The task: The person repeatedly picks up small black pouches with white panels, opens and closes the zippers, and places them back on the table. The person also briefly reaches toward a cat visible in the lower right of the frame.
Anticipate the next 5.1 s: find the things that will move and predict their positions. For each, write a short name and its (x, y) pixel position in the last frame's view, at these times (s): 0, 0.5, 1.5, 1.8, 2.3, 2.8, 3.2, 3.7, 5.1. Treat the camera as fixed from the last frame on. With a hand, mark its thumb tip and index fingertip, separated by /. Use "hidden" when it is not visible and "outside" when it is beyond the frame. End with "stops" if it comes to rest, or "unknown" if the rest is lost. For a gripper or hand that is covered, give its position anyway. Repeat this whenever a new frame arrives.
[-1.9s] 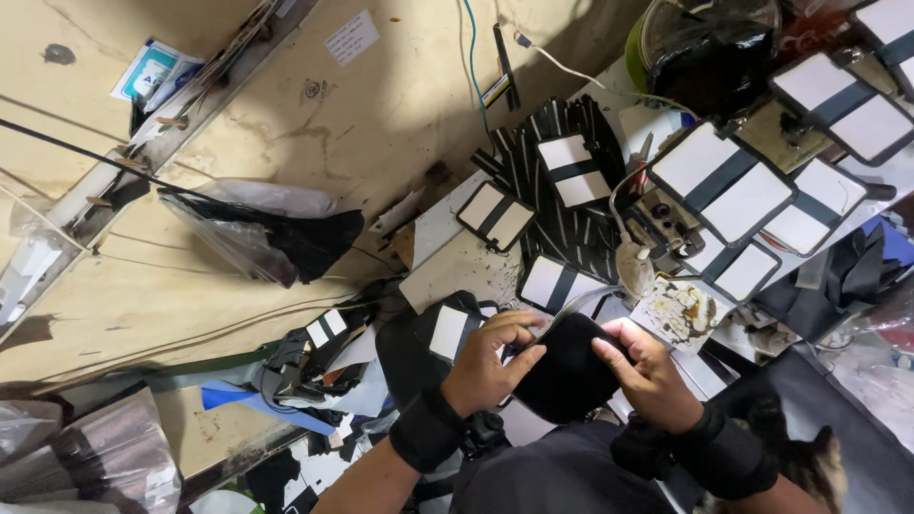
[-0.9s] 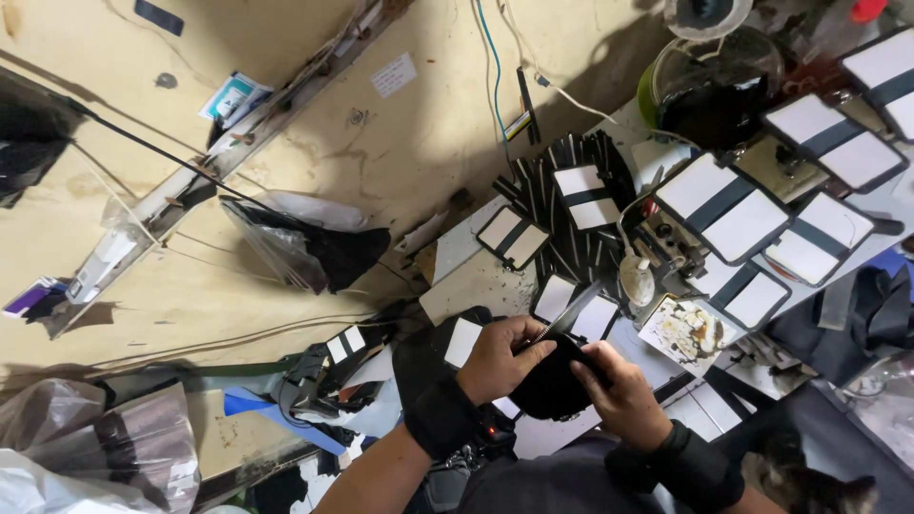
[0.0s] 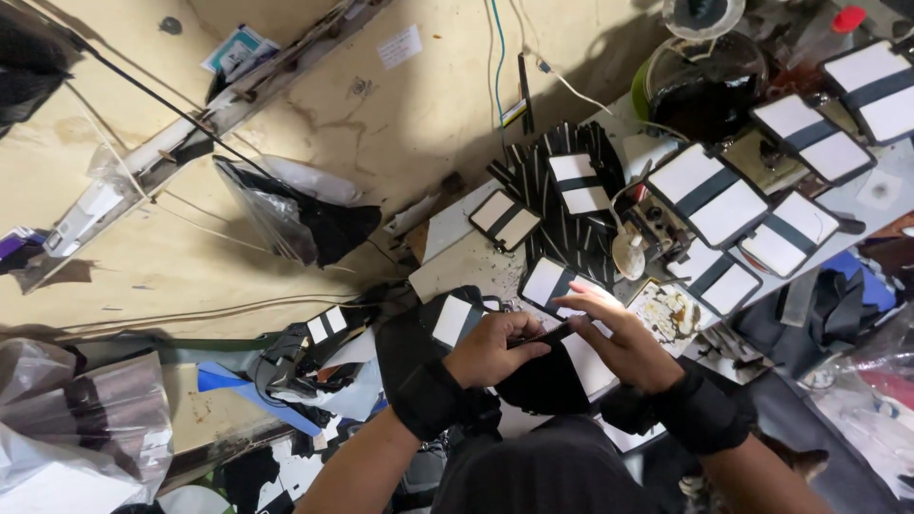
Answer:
black pouch panel with white backing and zipper edge: (546, 376) (543, 374) (549, 338) (550, 334) (554, 333) (556, 335) (559, 341) stops
left hand: (549, 349)/(545, 340) (549, 347)/(547, 339) (541, 327)/(536, 324) (541, 327)/(539, 322) (549, 332)/(551, 320) (547, 333)/(554, 324) (546, 337)/(552, 329) (545, 339)/(553, 331) (555, 344)/(555, 332)
right hand: (571, 323)/(559, 305) (567, 333)/(561, 328) (573, 326)/(570, 317) (571, 327)/(570, 320) (568, 332)/(571, 326) (565, 338)/(568, 332) (562, 353)/(569, 338) (556, 355)/(561, 340) (564, 354)/(567, 337)

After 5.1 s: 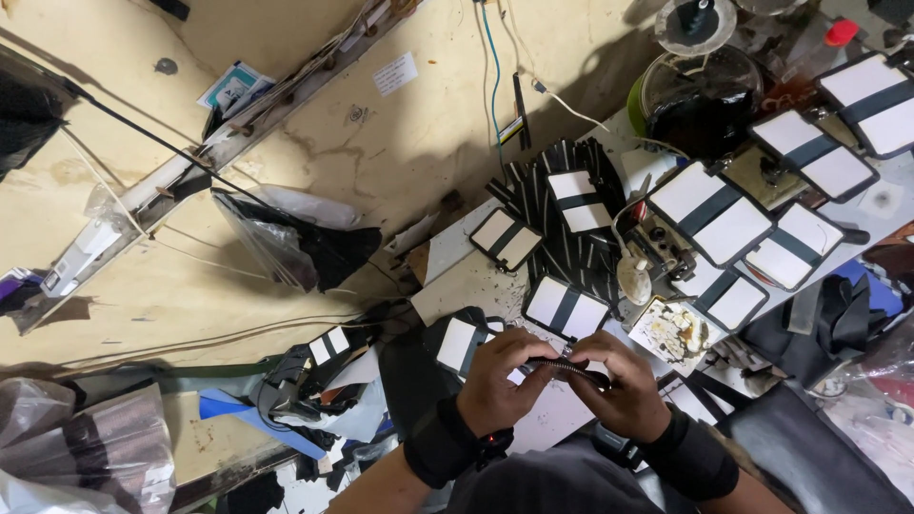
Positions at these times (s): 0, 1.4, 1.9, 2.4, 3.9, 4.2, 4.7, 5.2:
black pouch panel with white backing and zipper edge: (560, 366) (560, 368) (552, 363) (541, 373) (541, 404) stops
left hand: (557, 364)/(557, 353) (558, 366)/(554, 355) (548, 357)/(546, 350) (528, 337)/(528, 335) (528, 350)/(533, 355) stops
right hand: (567, 374)/(569, 357) (568, 373)/(568, 365) (553, 366)/(558, 357) (555, 372)/(554, 366) (540, 369)/(528, 367) (548, 367)/(539, 368) (546, 363)/(537, 368) (554, 367)/(544, 370)

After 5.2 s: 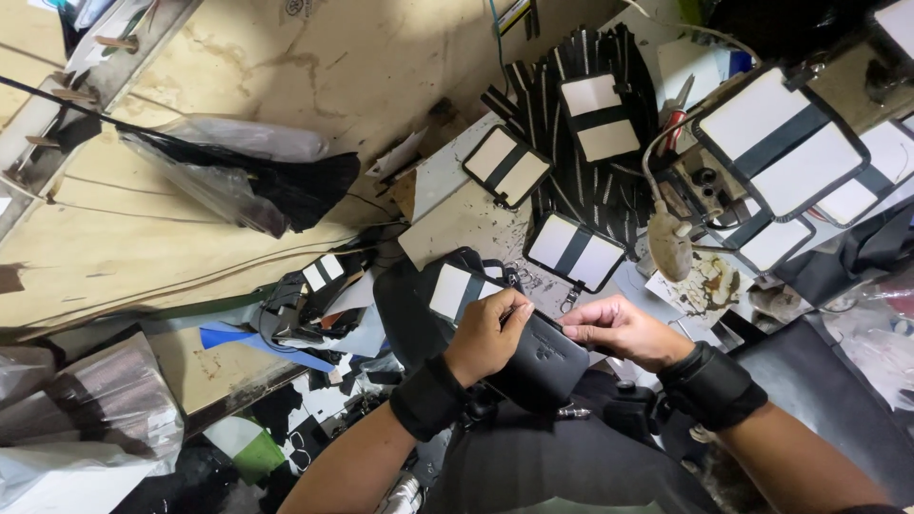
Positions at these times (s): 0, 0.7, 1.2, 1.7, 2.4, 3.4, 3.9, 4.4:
right hand: (556, 330)/(544, 332) (562, 334)/(543, 332) (556, 338)/(544, 343) (558, 342)/(553, 353) (562, 345)/(558, 355) (579, 354)/(570, 360) (586, 355)/(576, 360) (566, 342)/(563, 339)

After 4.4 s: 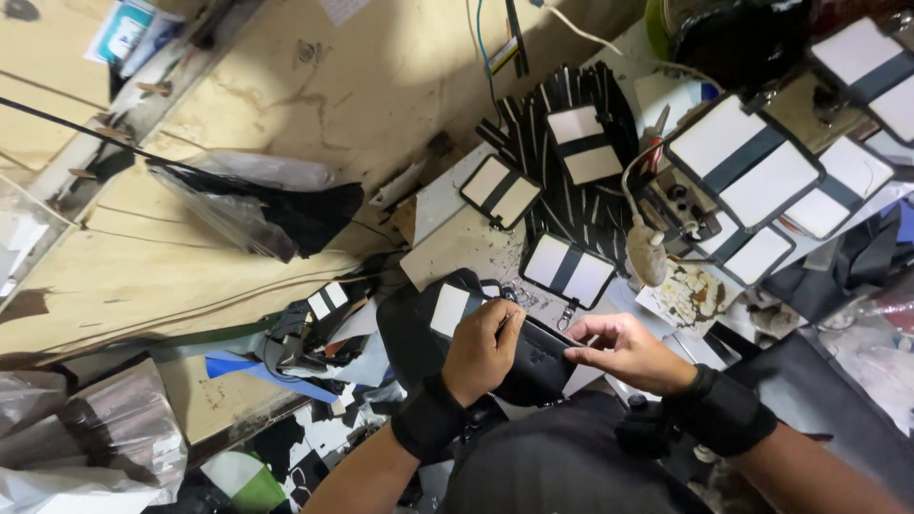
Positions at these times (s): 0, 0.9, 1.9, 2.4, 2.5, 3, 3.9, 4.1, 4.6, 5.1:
black pouch panel with white backing and zipper edge: (534, 364) (533, 367) (511, 362) (514, 355) (517, 357) (519, 403) (535, 377) (539, 360) (561, 354) (574, 350)
left hand: (522, 312)/(522, 315) (523, 339)/(520, 341) (487, 327)/(487, 323) (471, 329)/(471, 328) (480, 340)/(477, 337) (493, 355)/(493, 352) (498, 335)/(494, 328) (504, 323)/(499, 317) (526, 320)/(521, 323) (542, 316)/(536, 316)
right hand: (561, 355)/(559, 353) (536, 350)/(532, 344) (527, 341)/(528, 305) (539, 327)/(544, 330) (539, 330)/(544, 333) (520, 364)/(521, 355) (525, 336)/(524, 323) (531, 321)/(529, 314) (550, 321)/(554, 313) (564, 313)/(567, 312)

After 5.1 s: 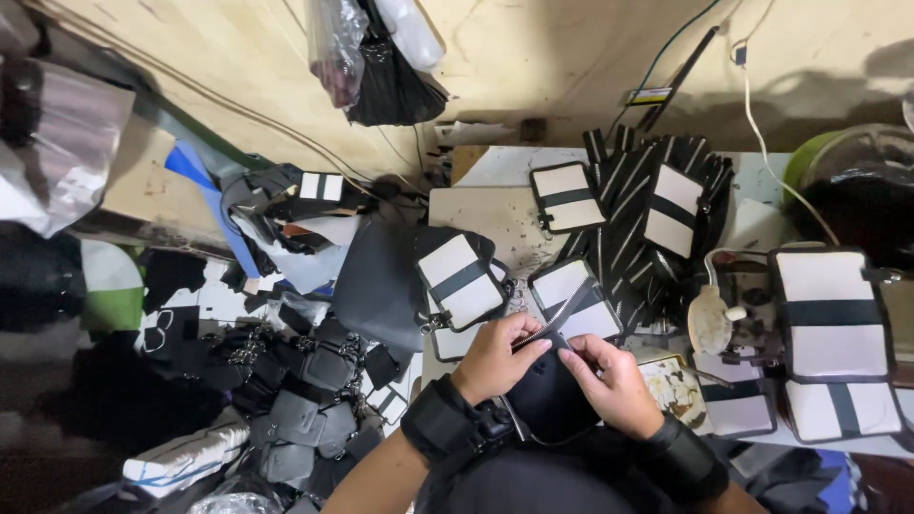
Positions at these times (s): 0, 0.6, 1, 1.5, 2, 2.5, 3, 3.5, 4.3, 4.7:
black pouch panel with white backing and zipper edge: (550, 391) (559, 415) (558, 428) (547, 424) (539, 425) (546, 446) (557, 459) (563, 446) (578, 421) (574, 414)
left hand: (550, 341)/(542, 338) (566, 364)/(560, 355) (561, 370)/(557, 358) (538, 374)/(530, 378) (517, 371)/(510, 377) (531, 384)/(526, 374) (565, 418)/(563, 405) (563, 412)/(559, 399) (561, 408)/(560, 399) (558, 405)/(557, 394)
right hand: (564, 356)/(565, 357) (576, 377)/(578, 384) (573, 389)/(575, 390) (578, 405)/(573, 396) (582, 401)/(581, 402) (594, 447)/(574, 424) (582, 401)/(584, 395) (593, 397)/(593, 390) (608, 406)/(599, 398) (593, 397)/(593, 392)

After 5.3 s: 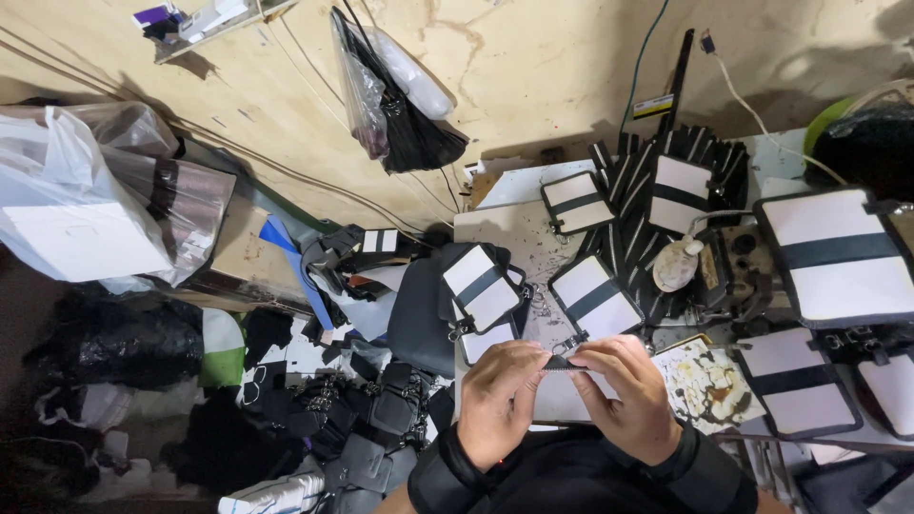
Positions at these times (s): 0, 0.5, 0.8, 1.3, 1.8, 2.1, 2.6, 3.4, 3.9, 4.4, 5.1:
black pouch panel with white backing and zipper edge: (558, 366) (559, 378) (562, 384) (567, 388) (563, 385) (561, 388) (559, 390) (557, 387) (566, 389) (545, 329) (530, 285)
left hand: (542, 368)/(549, 357) (542, 374)/(551, 365) (543, 381)/(552, 371) (544, 380)/(557, 372) (544, 380)/(551, 372) (547, 383)/(550, 378) (545, 383)/(550, 376) (544, 380)/(548, 372) (533, 385)/(549, 370) (510, 334)/(520, 369) (535, 339)/(506, 384)
right hand: (573, 371)/(572, 358) (571, 386)/(571, 372) (566, 396)/(567, 373) (568, 393)/(570, 387) (567, 394)/(568, 379) (568, 394)/(569, 381) (567, 397)/(571, 380) (558, 392)/(562, 384) (557, 391)/(559, 377) (583, 354)/(564, 363) (563, 371)/(565, 364)

